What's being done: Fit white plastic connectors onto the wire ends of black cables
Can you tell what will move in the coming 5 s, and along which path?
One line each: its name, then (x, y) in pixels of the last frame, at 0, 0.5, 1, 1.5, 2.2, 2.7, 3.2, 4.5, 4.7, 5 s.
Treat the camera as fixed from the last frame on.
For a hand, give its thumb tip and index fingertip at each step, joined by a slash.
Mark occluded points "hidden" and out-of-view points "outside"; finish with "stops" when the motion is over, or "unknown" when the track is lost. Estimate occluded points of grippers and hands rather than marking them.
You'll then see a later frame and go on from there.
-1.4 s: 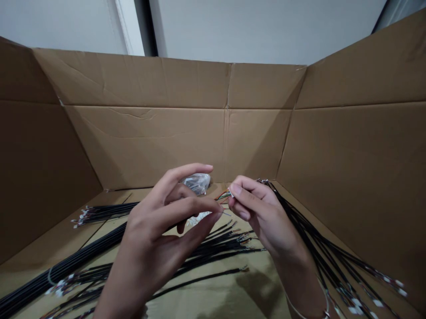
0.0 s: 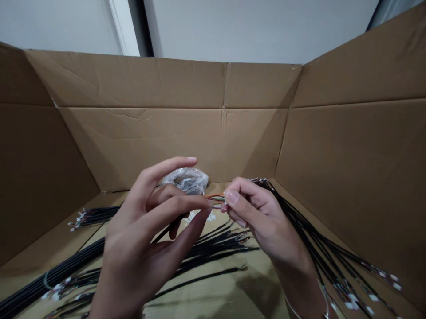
black cable with colored wire ends: (162, 234) (210, 199) (210, 199) (211, 201) (213, 204) (214, 205) (214, 202) (167, 216) (167, 217) (179, 222)
small white plastic connector: (225, 198) (223, 199) (223, 200) (224, 202) (227, 204) (225, 205) (224, 202) (212, 184) (211, 183) (222, 190)
left hand: (202, 205)/(213, 210) (202, 207)/(208, 210) (197, 210)/(205, 213) (197, 212)/(209, 211) (223, 225)/(224, 221) (192, 215)/(208, 216) (200, 207)/(215, 209) (195, 187)/(203, 194) (197, 189)/(205, 195) (206, 195)/(214, 203)
right hand: (223, 188)/(226, 215) (220, 188)/(221, 212) (219, 189)/(221, 213) (220, 194)/(223, 217) (223, 196)/(225, 220) (222, 198)/(225, 227) (222, 196)/(224, 223) (256, 172)/(275, 213) (277, 165)/(278, 216) (226, 184)/(242, 220)

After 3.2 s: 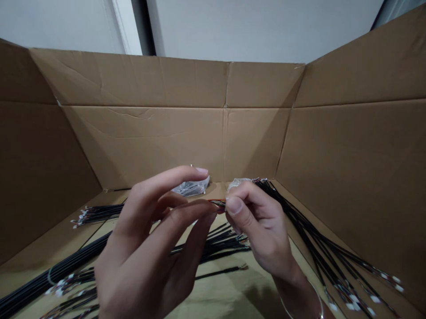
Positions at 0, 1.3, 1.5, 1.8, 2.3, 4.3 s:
black cable with colored wire ends: (217, 203) (170, 217) (170, 217) (181, 222) (193, 226) (167, 217)
small white plastic connector: (227, 203) (215, 184) (214, 184) (225, 191) hidden (220, 152)
left hand: (202, 208)/(218, 211) (198, 188)/(205, 195) (199, 190)/(207, 196) (208, 196)/(217, 204) (219, 203)/(224, 196) (157, 173)/(157, 168)
right hand: (225, 197)/(227, 224) (259, 173)/(278, 214) (281, 167)/(281, 218) (229, 185)/(244, 221) (230, 185)/(228, 223) (154, 213)/(154, 207)

